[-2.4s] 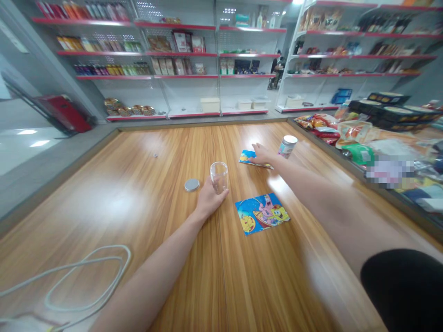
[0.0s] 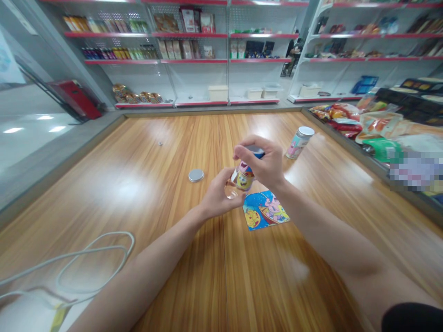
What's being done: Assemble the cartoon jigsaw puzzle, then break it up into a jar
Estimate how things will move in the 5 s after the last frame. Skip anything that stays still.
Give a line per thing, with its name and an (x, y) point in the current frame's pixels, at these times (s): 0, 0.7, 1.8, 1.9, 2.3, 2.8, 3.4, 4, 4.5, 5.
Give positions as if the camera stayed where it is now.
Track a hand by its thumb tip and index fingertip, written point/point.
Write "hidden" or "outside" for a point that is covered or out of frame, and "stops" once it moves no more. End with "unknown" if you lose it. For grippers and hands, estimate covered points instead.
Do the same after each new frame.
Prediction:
clear plastic jar: (235, 186) (228, 175) stops
cartoon picture sheet: (246, 172) (228, 176) stops
cartoon jigsaw puzzle: (264, 210) (264, 210) (235, 223) (234, 223) (233, 226) (230, 223) (229, 219) (232, 217) (227, 216) (226, 221)
left hand: (245, 194)/(242, 177) (235, 184)/(229, 167) (233, 243)/(229, 206) (232, 242)/(229, 207) (231, 242)/(233, 206) (230, 243)/(230, 204) (227, 215)/(229, 215) (230, 223)/(236, 199) (224, 214)/(234, 199) (259, 303)/(257, 294)
right hand: (240, 145)/(237, 150) (242, 174)/(233, 163) (238, 243)/(242, 207) (239, 244)/(241, 209) (240, 242)/(234, 210) (239, 238)/(236, 214) (234, 217)/(226, 216) (231, 231)/(228, 202) (224, 222)/(228, 211) (239, 210)/(231, 206)

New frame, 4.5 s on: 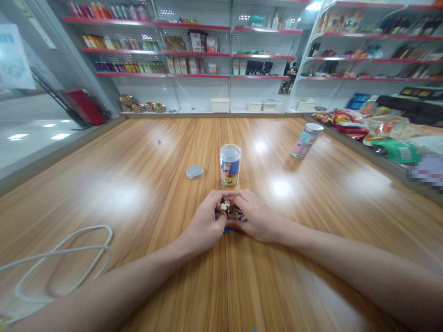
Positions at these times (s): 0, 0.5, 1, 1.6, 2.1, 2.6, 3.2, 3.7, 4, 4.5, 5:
cartoon jigsaw puzzle: (230, 213) (229, 218) (234, 217) (241, 216) (240, 217) (233, 216) (236, 218) (236, 218) (236, 219) (233, 221) (226, 229)
left hand: (225, 214)/(237, 196) outside/(270, 325) (264, 299)/(244, 274) (244, 241)/(234, 236) (236, 234)/(242, 209) (227, 211)/(231, 207) (235, 230)/(238, 207) (232, 225)/(240, 214) (231, 225)/(240, 209) (227, 213)/(231, 203) (229, 212)/(230, 189)
right hand: (225, 225)/(230, 212) (244, 209)/(234, 204) (248, 238)/(260, 209) (250, 235)/(253, 208) (248, 228)/(247, 216) (236, 202)/(236, 211) (246, 225)/(239, 208) (245, 222)/(244, 214) (249, 219)/(244, 215) (242, 209)/(233, 204) (216, 265)/(219, 196)

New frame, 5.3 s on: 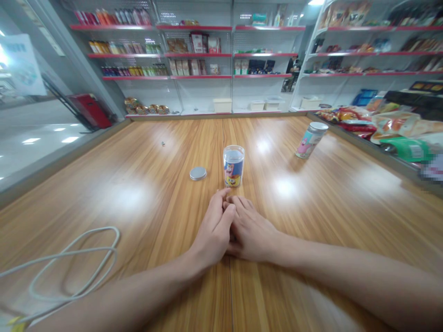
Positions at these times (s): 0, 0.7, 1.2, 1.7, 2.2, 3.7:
clear plastic jar: (233, 166) (233, 166) (233, 166) (232, 164) (238, 175) (236, 176)
cartoon picture sheet: (233, 170) (233, 170) (233, 170) (230, 167) (237, 177) (236, 179)
cartoon jigsaw puzzle: (230, 231) hidden hidden (248, 170) (248, 145) (238, 225)
left hand: (230, 204)/(230, 190) (237, 208)/(232, 190) (221, 191)/(229, 180) (243, 179)/(236, 162) (244, 189)/(239, 169) (235, 231)/(233, 203)
right hand: (218, 242)/(219, 215) (222, 219)/(219, 209) (223, 215)/(221, 212) (234, 170)/(235, 170) (243, 123)/(245, 130) (240, 259)/(239, 207)

